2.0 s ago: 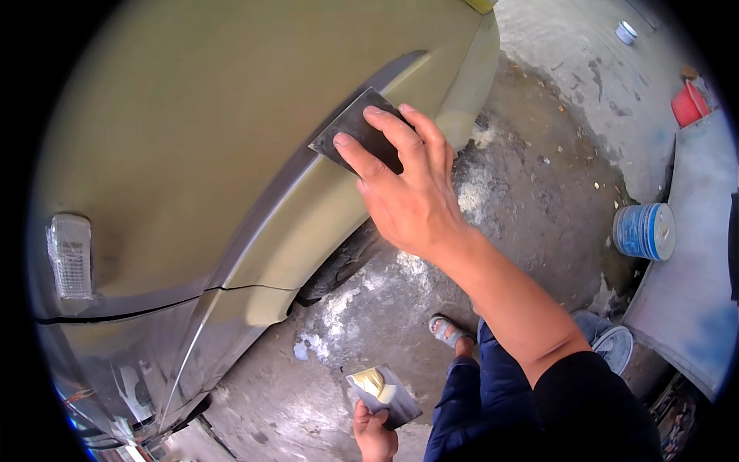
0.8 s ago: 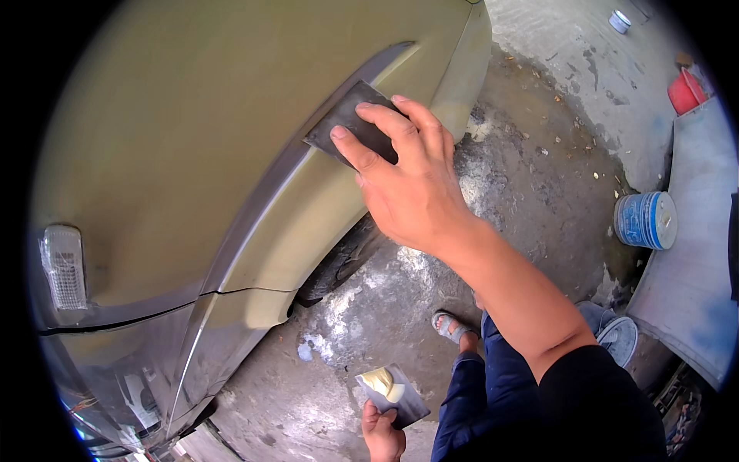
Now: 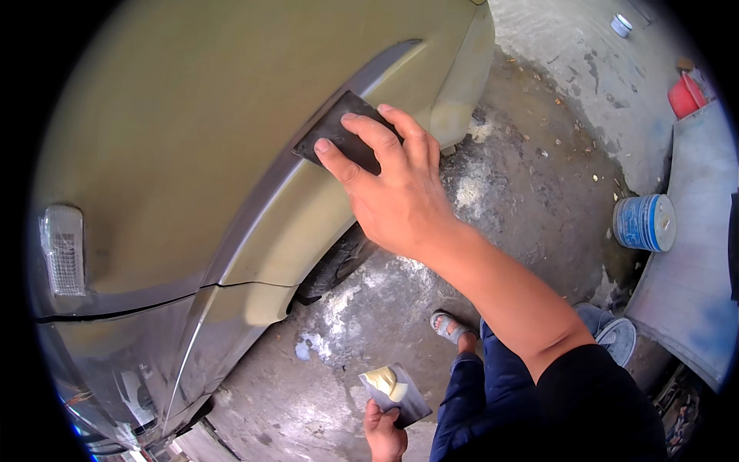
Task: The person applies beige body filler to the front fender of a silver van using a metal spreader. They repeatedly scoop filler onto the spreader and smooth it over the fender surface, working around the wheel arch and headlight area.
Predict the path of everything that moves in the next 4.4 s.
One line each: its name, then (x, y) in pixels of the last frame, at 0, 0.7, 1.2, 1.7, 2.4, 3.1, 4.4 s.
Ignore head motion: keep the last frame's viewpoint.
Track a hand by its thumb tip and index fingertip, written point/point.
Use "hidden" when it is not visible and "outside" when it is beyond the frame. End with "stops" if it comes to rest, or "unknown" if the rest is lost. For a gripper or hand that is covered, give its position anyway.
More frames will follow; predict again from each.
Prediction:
small metal spreader: (345, 136) (342, 140) (359, 154) (369, 164) (362, 126) (357, 135) (346, 154)
right hand: (363, 186)/(330, 156) (357, 190)/(327, 159) (367, 203)/(341, 161) (365, 209)/(342, 165) (374, 177)/(350, 139) (370, 188)/(346, 145) (356, 198)/(333, 162)

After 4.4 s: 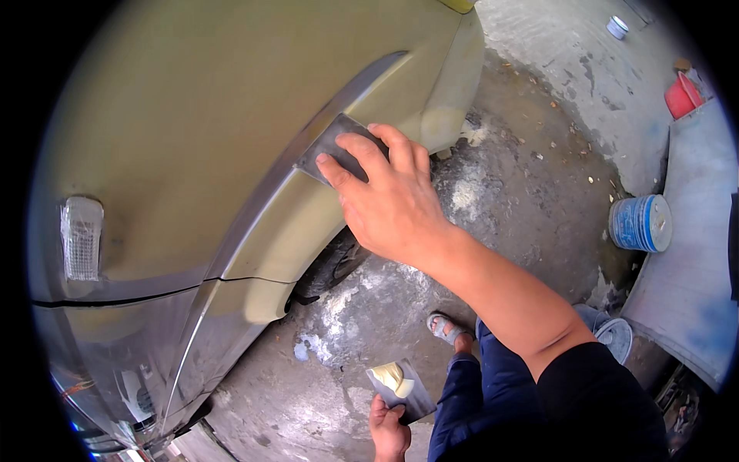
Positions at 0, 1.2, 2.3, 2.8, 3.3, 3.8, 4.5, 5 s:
small metal spreader: (343, 156) (372, 161) (354, 152) (371, 131) (386, 344) (353, 161) (344, 169) (395, 338)
metal plate with beige body filler: (401, 390) (331, 352) (345, 355) (345, 355) (328, 341) (328, 363) (329, 370) (303, 375)
left hand: (401, 411)/(393, 384) (335, 379)/(308, 338) (349, 377)/(327, 343) (349, 379)/(329, 342) (338, 367)/(316, 327) (331, 387)/(307, 351) (335, 393)/(311, 358) (313, 403)/(280, 363)
right hand: (352, 197)/(330, 164) (377, 202)/(360, 161) (360, 194)/(338, 156) (381, 172)/(363, 135) (413, 379)/(376, 357) (349, 201)/(338, 163) (351, 211)/(323, 180) (412, 358)/(389, 339)

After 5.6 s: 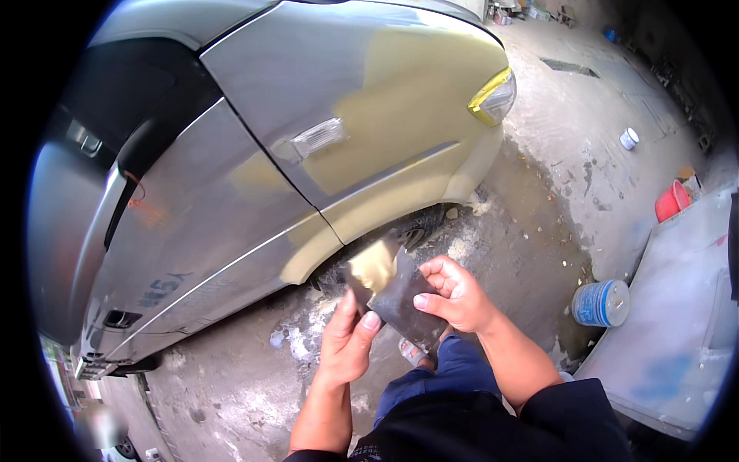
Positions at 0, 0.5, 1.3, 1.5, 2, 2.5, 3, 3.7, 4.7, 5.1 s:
small metal spreader: (410, 305) (410, 321) (443, 253) (442, 257) (395, 247) (371, 239) (368, 238) (366, 237) (368, 241) (367, 246)
metal plate with beige body filler: (376, 277) (372, 332) (388, 253) (337, 261) (281, 263) (275, 249) (279, 248) stops
left hand: (377, 316)/(367, 273) (357, 337)/(359, 303) (384, 282)/(369, 252) (336, 280)/(315, 255) (279, 276)/(268, 257) (271, 264)/(263, 249) stops
right hand: (418, 301)/(417, 274) (436, 341)/(400, 338) (451, 284)/(445, 262) (443, 278)/(440, 258) (393, 264)/(388, 247) (370, 252)/(361, 241) (368, 251)/(356, 241) (368, 253)/(355, 241) (369, 253)/(359, 244) (368, 255)/(360, 246)

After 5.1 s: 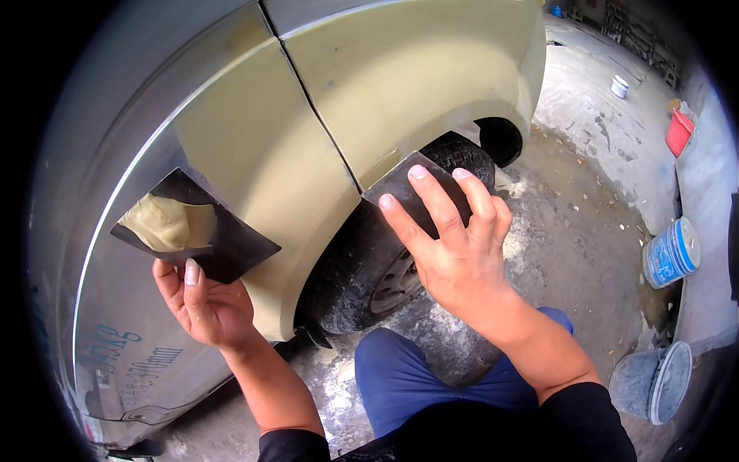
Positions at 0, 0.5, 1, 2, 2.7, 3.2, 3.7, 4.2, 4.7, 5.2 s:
small metal spreader: (417, 198) (422, 193) (418, 199) (419, 166) (429, 179) (421, 174) (417, 188) (420, 195) (436, 173) (449, 158)
right hand: (423, 226)/(401, 202) (425, 228)/(397, 203) (422, 234)/(394, 208) (425, 211)/(404, 170) (432, 223)/(415, 182) (423, 221)/(406, 181) (424, 230)/(401, 193) (427, 234)/(405, 200) (436, 212)/(425, 173) (448, 197)/(441, 154)

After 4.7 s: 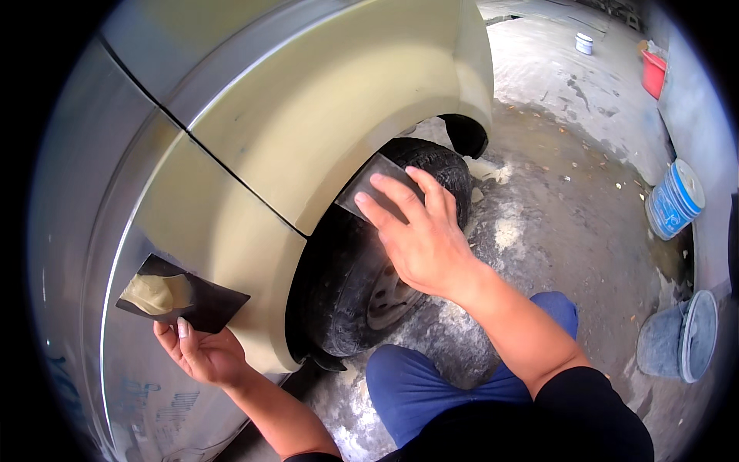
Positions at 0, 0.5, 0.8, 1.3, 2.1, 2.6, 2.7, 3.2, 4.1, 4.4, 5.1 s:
small metal spreader: (379, 194) (389, 175) (396, 145) (406, 137) (389, 183) (419, 144) (429, 142) (421, 167) (400, 234) (440, 180) (442, 133)
metal plate with beige body filler: (181, 296) (181, 295) (181, 296) (180, 298) (177, 298) (176, 298) (175, 299) (176, 299) (353, 236) (260, 258) (192, 307)
left hand: (181, 331)/(160, 301) (180, 328)/(159, 301) (177, 327)/(159, 301) (174, 326)/(158, 299) (171, 327)/(154, 301) (169, 327)/(153, 302) (169, 328)/(152, 302) (169, 327)/(153, 302) (365, 293)/(333, 236) (278, 319)/(233, 273) (198, 334)/(170, 296)
right hand: (389, 231)/(366, 198) (399, 213)/(376, 175) (405, 190)/(387, 148) (407, 181)/(394, 140) (388, 223)/(377, 184) (417, 180)/(411, 140) (425, 177)/(421, 136) unknown

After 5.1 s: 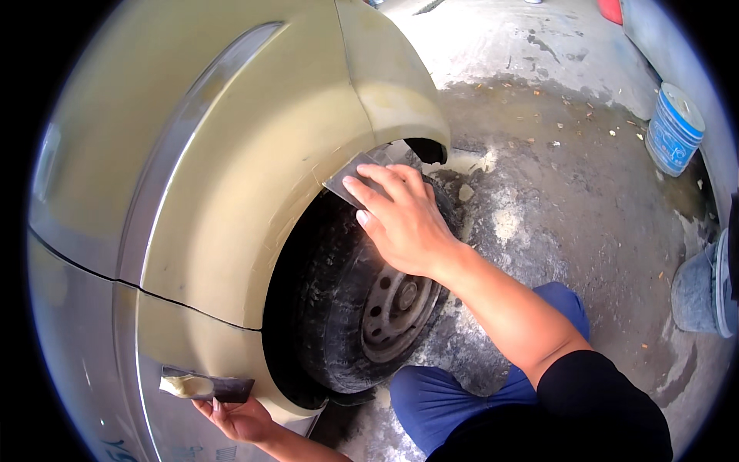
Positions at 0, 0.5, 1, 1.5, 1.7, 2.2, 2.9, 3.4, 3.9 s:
small metal spreader: (358, 182) (362, 168) (367, 157) (369, 157) (377, 176) (363, 227) (401, 148) (318, 218) (294, 339)
metal plate with beige body filler: (207, 386) (205, 386) (205, 386) (204, 386) (203, 387) (214, 383) (258, 387) (256, 401) (272, 395)
left hand: (216, 405)/(189, 381) (216, 407)/(189, 383) (214, 406)/(188, 381) (211, 404)/(186, 381) (211, 404)/(186, 381) (225, 404)/(199, 379) (265, 417)/(232, 386) (263, 426)/(234, 397) (280, 419)/(254, 389)
right hand: (364, 215)/(350, 182) (367, 201)/(357, 169) (372, 188)/(362, 158) (375, 188)/(366, 158) (382, 202)/(373, 169) (380, 274)/(363, 235) (392, 160)/(397, 135) (312, 244)/(318, 199) (313, 374)/(285, 336)

